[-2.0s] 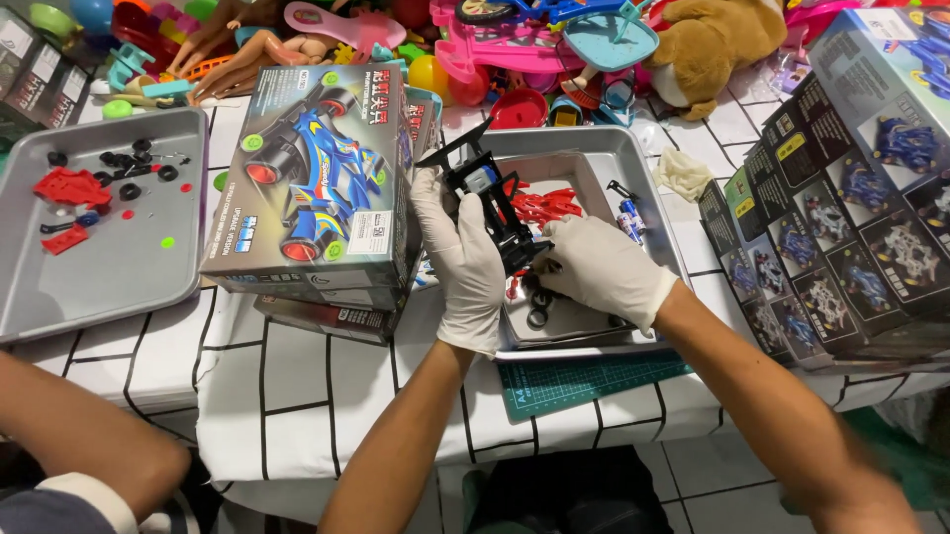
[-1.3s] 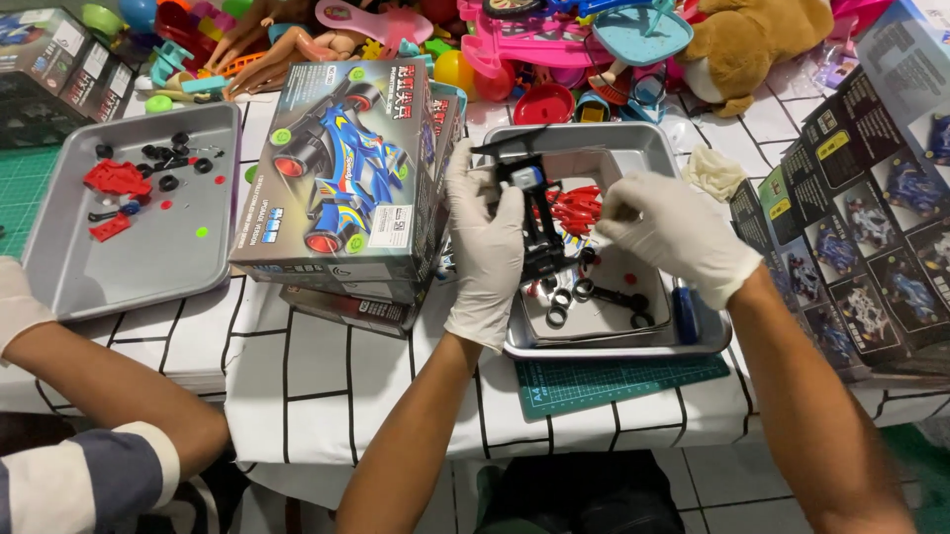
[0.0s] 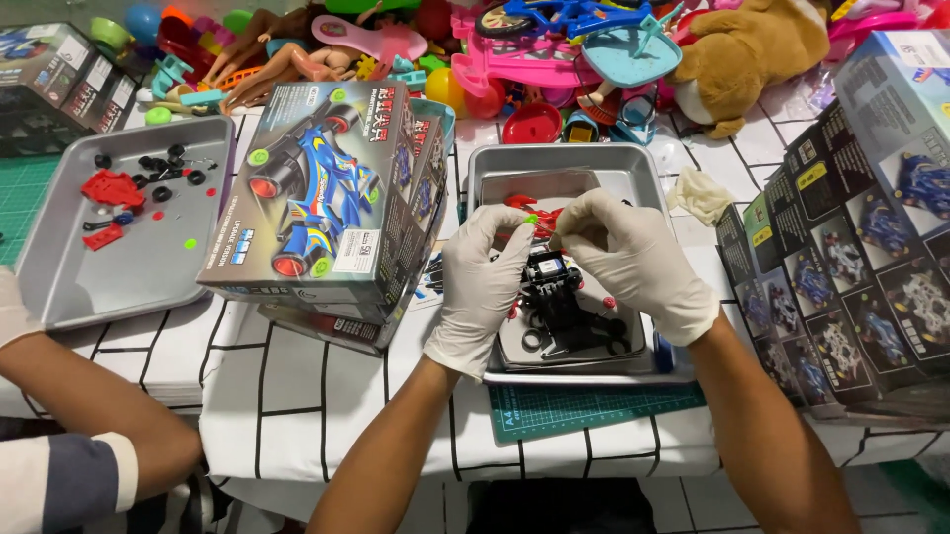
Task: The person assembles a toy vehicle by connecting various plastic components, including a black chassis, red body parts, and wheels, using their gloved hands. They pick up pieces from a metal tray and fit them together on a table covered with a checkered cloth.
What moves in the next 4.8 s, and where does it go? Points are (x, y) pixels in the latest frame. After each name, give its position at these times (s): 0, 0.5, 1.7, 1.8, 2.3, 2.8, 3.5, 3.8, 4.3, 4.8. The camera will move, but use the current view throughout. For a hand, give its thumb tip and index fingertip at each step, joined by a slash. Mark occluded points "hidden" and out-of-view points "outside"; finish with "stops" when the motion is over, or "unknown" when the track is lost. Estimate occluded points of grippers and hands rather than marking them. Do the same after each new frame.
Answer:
black toy car chassis: (560, 309) (560, 309) (560, 309) (560, 309) (555, 305) (540, 256) (548, 264) (547, 264) (551, 263) (548, 256)
small green gear: (531, 220) (535, 221) (532, 221) (530, 218) (560, 248) (550, 219) (533, 220) stops
left hand: (534, 220)/(531, 220) (536, 225)/(534, 225) (539, 224)/(538, 211) (536, 224)/(535, 211) (534, 265)/(521, 263) (536, 241)/(533, 187) (538, 234)/(521, 200) (540, 232)/(526, 197) (546, 233)/(531, 199) (538, 225)/(521, 191)
right hand: (564, 241)/(559, 225) (564, 236)/(558, 226) (559, 235)/(555, 221) (560, 235)/(555, 218) (569, 256)/(569, 247) (572, 221)/(570, 212) (570, 215)/(561, 214) (579, 209)/(563, 211) (584, 211)/(567, 216) (588, 206)/(595, 202)

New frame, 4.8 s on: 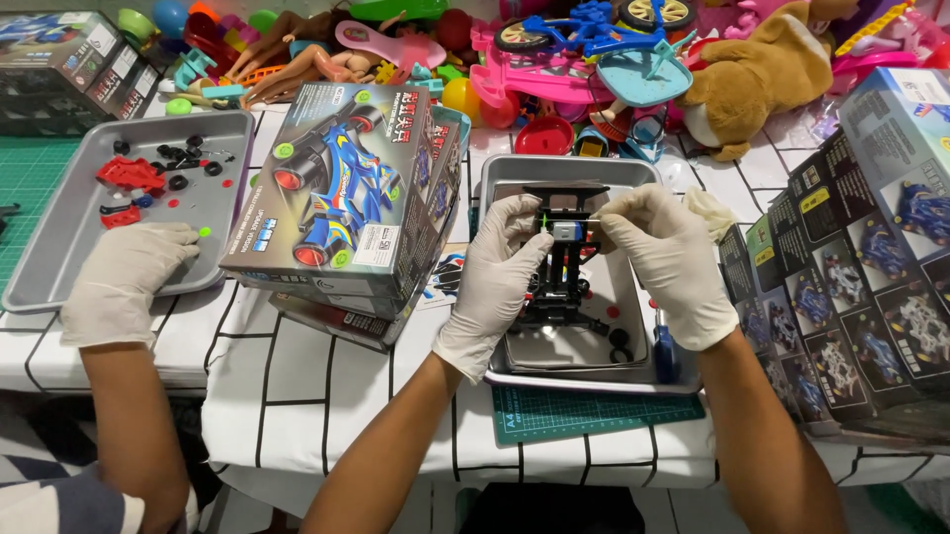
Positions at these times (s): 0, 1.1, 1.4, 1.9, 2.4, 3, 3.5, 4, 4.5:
black toy car chassis: (560, 263) (580, 271) (584, 270) (588, 268) (584, 267) (578, 268) (567, 270) (524, 258) (527, 262)
small green gear: (543, 223) (557, 236) (558, 238) (563, 238) (558, 238) (554, 238) (547, 236) (505, 218) (513, 222)
left hand: (550, 233)/(535, 199) (544, 239)/(549, 231) (539, 235)/(543, 225) (544, 236)/(551, 237) (540, 236)/(546, 239) (537, 234)/(540, 223) (535, 224)/(532, 219) (498, 208)/(495, 206) (508, 207)/(505, 202)
right hand: (600, 217)/(607, 213) (593, 223)/(592, 204) (598, 223)/(594, 202) (599, 219)/(599, 203) (596, 217)/(596, 200) (595, 221)/(596, 205) (589, 225)/(593, 213) (552, 285)/(546, 272) (543, 297)/(541, 281)

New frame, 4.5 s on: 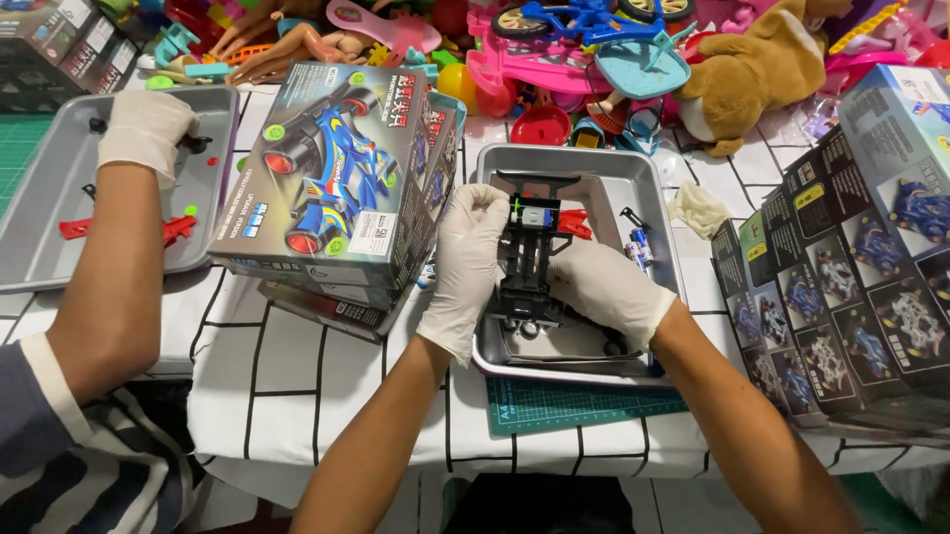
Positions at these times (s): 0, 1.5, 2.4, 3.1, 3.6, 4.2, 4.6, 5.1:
black toy car chassis: (528, 252) (540, 260) (543, 260) (543, 261) (559, 258) (534, 237) (538, 225) (596, 247)
small green gear: (514, 212) (532, 221) (533, 221) (532, 219) (539, 222) (501, 210) (493, 207) (511, 218)
black toy wheel: hidden (584, 222) (585, 221) (582, 222) (591, 215) (592, 227) (600, 245) (641, 190)
left hand: (509, 196)/(505, 192) (519, 208)/(517, 207) (521, 207)/(519, 208) (523, 211)/(521, 213) (527, 209)/(523, 209) (492, 206)/(486, 183) (483, 212)/(470, 185) (539, 226)/(525, 183)
right hand: (541, 288)/(539, 272) (576, 232)/(576, 204) (577, 231)/(580, 201) (578, 233)/(580, 205) (583, 223)/(592, 196) (595, 245)/(585, 228) (613, 220)/(589, 233) (632, 194)/(634, 171)

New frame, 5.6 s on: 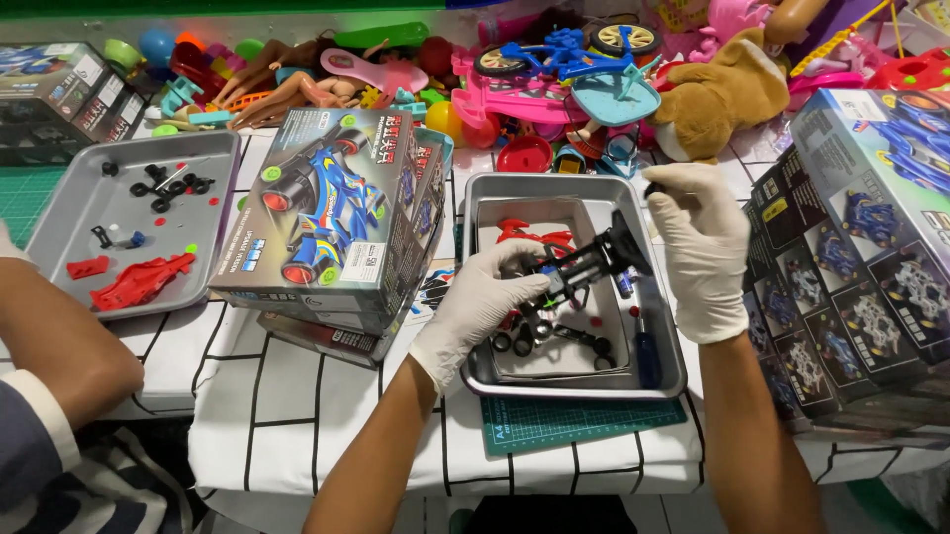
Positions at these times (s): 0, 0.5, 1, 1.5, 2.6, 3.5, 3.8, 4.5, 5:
black toy car chassis: (585, 266) (507, 213) (515, 214) (520, 219) (511, 209) (517, 217) (513, 216) (489, 202) (530, 221)
small green gear: (514, 251) (534, 262) (542, 259) (540, 264) (537, 256) (533, 263) (529, 266) (521, 245) hidden
black toy wheel: (653, 191) (555, 252) (557, 253) (554, 257) (556, 253) (549, 263) (549, 259) (535, 234) (522, 236)
black toy wheel: hidden hidden hidden hidden hidden hidden hidden (524, 333) (596, 243)
left hand: (548, 280)/(540, 248) (523, 250)/(504, 210) (517, 253)/(494, 210) (527, 261)/(508, 216) (513, 250)/(491, 211) (522, 250)/(503, 207) (513, 250)/(500, 214) (509, 235)/(480, 200) (529, 266)/(523, 223)
right hand: (638, 190)/(645, 172) (549, 266)/(547, 242) (551, 261)/(550, 242) (546, 270)/(555, 253) (548, 269)/(550, 230) (536, 272)/(543, 251) (550, 270)/(552, 247) (524, 340)/(517, 317) (594, 243)/(591, 226)

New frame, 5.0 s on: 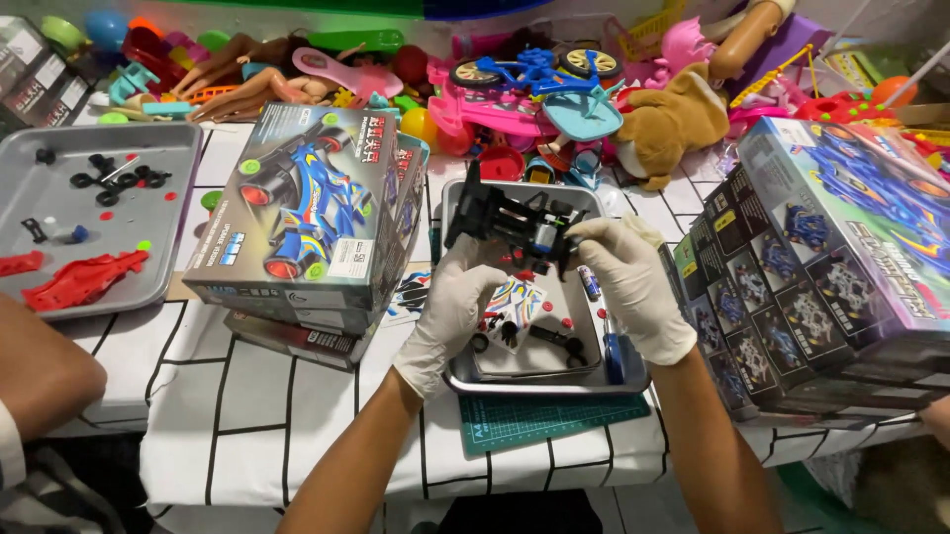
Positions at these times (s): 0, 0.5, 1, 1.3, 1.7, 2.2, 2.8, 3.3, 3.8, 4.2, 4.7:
black toy car chassis: (512, 223) (532, 327) (502, 288) (507, 285) (503, 288) (506, 290) (512, 288) (523, 285) (527, 278) (526, 273) (525, 268)
small green gear: hidden hidden hidden (494, 247) (486, 250) (488, 252) (498, 255) (503, 254) (511, 245) (511, 237) (511, 235)
black toy wheel: (504, 237) (491, 238) (478, 240) (476, 243) (472, 248) (476, 252) (484, 256) (491, 253) (498, 241) (499, 233) (499, 230)
black toy wheel: (573, 245) (567, 268) (574, 228) (544, 241) (535, 247) (533, 252) (541, 253) (550, 245) (559, 235) stops
left hand: (513, 265)/(507, 224) (542, 252)/(553, 263) (504, 242)/(500, 225) (503, 241)/(496, 226) (523, 254)/(499, 228) (525, 257)/(501, 239) (527, 263)/(502, 228) (542, 263)/(516, 229) (545, 270)/(510, 219) (548, 259)/(535, 243) (552, 260)/(537, 247)
right hand: (572, 245)/(568, 229) (562, 270)/(555, 261) (566, 234)/(569, 211) (536, 253)/(544, 225) (526, 255)/(533, 234) (524, 258)/(528, 243) (531, 253)/(537, 230) (536, 247)/(543, 230) (548, 234)/(553, 218) (557, 233)/(555, 217) (566, 223)/(562, 205)

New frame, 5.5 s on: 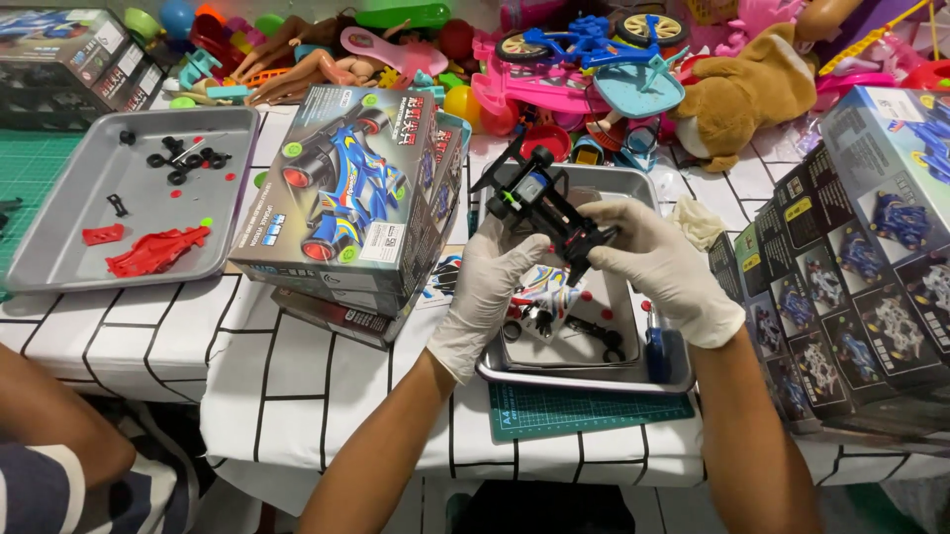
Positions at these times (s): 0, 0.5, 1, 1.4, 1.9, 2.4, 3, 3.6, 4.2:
black toy car chassis: (546, 209) (591, 291) (571, 282) (527, 247) (527, 246) (535, 245) (525, 239) (508, 232) (515, 236)
small green gear: (511, 200) (591, 341) (575, 329) (547, 278) (546, 283) (553, 285) (544, 278) stops
black toy wheel: (499, 208) (605, 346) (578, 306) (559, 278) (559, 280) (567, 287) (558, 278) (550, 267) (553, 271)
black toy wheel: (542, 157) (543, 321) hidden hidden hidden hidden hidden hidden hidden
small black plastic bracket: hidden hidden hidden (584, 327) hidden hidden (574, 266) hidden hidden
left hand: (550, 229)/(536, 198) (574, 268)/(590, 252) (568, 267)/(567, 245) (517, 230)/(505, 211) (516, 230)/(505, 204) (523, 234)/(510, 207) (516, 228)/(503, 201) (502, 219)/(483, 187) (506, 223)/(487, 191)
right hand: (579, 253)/(582, 199) (604, 230)/(610, 188) (617, 220)/(591, 190) (587, 254)/(594, 245) (572, 310)/(571, 299) (592, 244)/(585, 233) (579, 283)/(578, 254) (562, 312)/(565, 301) (522, 308)/(517, 288)

